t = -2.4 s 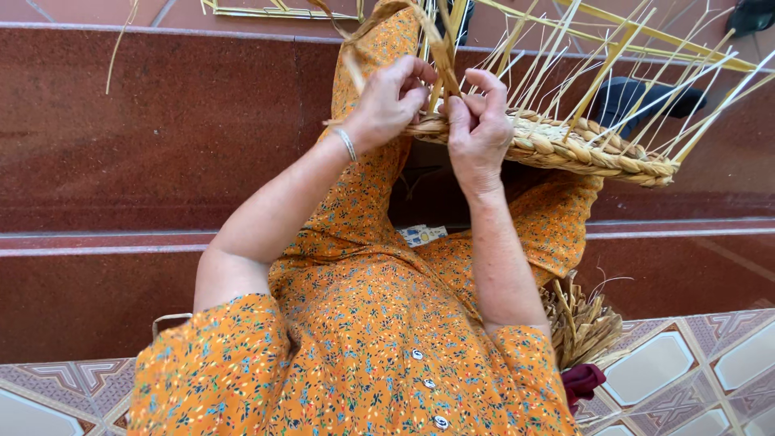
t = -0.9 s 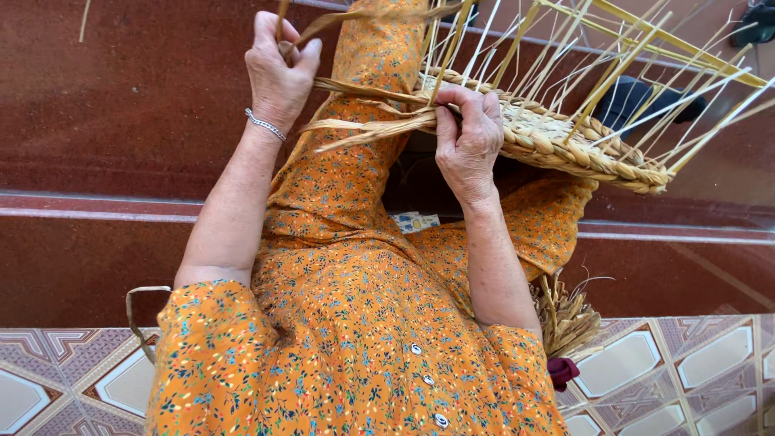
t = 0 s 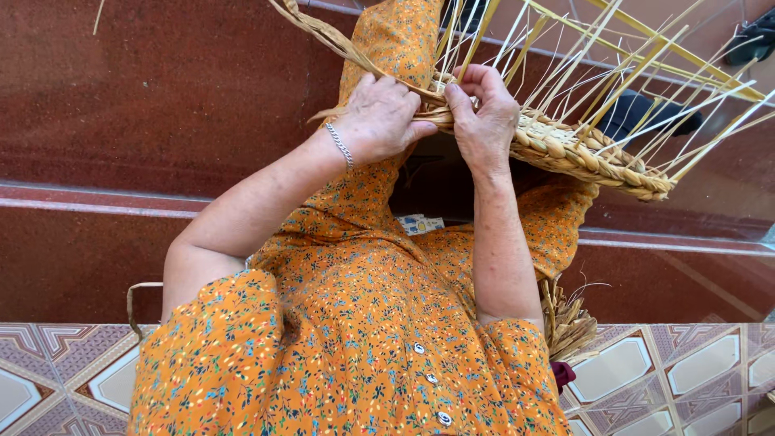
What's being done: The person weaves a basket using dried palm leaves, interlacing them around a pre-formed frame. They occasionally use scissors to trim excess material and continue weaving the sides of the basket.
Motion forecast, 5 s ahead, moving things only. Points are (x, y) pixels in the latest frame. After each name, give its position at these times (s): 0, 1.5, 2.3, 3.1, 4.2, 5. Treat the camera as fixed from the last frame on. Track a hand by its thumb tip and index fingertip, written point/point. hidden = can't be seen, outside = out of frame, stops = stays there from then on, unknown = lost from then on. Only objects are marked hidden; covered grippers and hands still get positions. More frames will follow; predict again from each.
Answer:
partly woven basket on a frame: (557, 140) (518, 152) (519, 201) (514, 190) stops
long brown dried leaf weaving strands: (363, 61) (569, 126) (552, 226) (536, 224) (509, 242) (543, 220)
left hand: (435, 130)/(413, 112) (440, 160)/(431, 104) (487, 265)/(523, 263) (520, 323)/(536, 306) (480, 303)/(537, 286) (490, 272)/(538, 254)
right hand: (452, 86)/(460, 73) (609, 243)/(637, 224) (550, 266)/(574, 260) (552, 260)/(564, 262) (562, 249)/(568, 252) (552, 261)/(558, 257)

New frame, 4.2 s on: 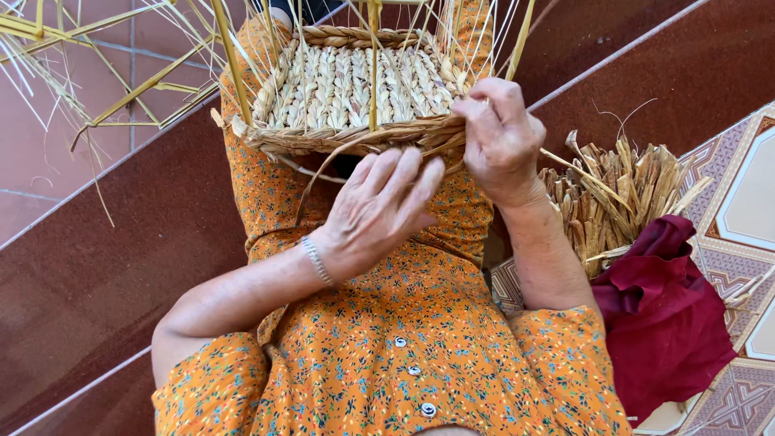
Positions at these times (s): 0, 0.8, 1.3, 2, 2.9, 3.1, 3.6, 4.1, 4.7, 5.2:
long brown dried leaf weaving strands: (394, 136) (356, 89) (373, 54) (372, 88) (341, 120) (355, 159) (358, 155) (386, 152) (390, 132) (437, 151)
left hand: (423, 209)/(433, 152) (308, 166)/(274, 114) (435, 103)/(417, 105) (396, 116)/(424, 81) (366, 131)/(358, 130) (349, 168)/(334, 171) (341, 176)/(319, 159) (348, 175)/(366, 153) (390, 131)/(394, 94) (447, 123)/(422, 110)
right hand: (468, 102)/(460, 99) (465, 120)/(465, 112) (467, 125)/(463, 114) (447, 136)/(441, 128) (466, 119)/(465, 127) (457, 115)/(456, 123) (458, 111)/(467, 110) (450, 97)/(491, 63) (440, 133)/(438, 121) (450, 133)/(451, 118)

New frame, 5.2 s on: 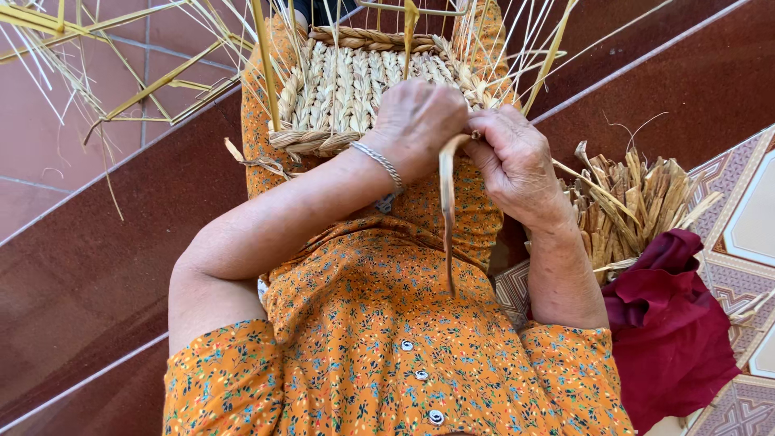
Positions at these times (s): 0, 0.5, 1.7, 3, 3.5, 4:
partly woven basket on a frame: (369, 85) (377, 90) (372, 89) (415, 90) (411, 95) (434, 96)
long brown dried leaf weaving strands: (448, 157) (417, 139) (420, 154) (416, 148) (415, 149) (448, 151)
left hand: (459, 130)/(435, 116) (430, 181)/(432, 163) (411, 158)/(401, 153) (393, 132)/(375, 128) (393, 132)/(375, 128) (434, 205)/(437, 171)
right hand: (463, 140)/(464, 126) (452, 123)/(450, 115) (431, 116)/(443, 127) (606, 155)/(604, 155) (537, 144)/(530, 142) (455, 238)/(460, 235)

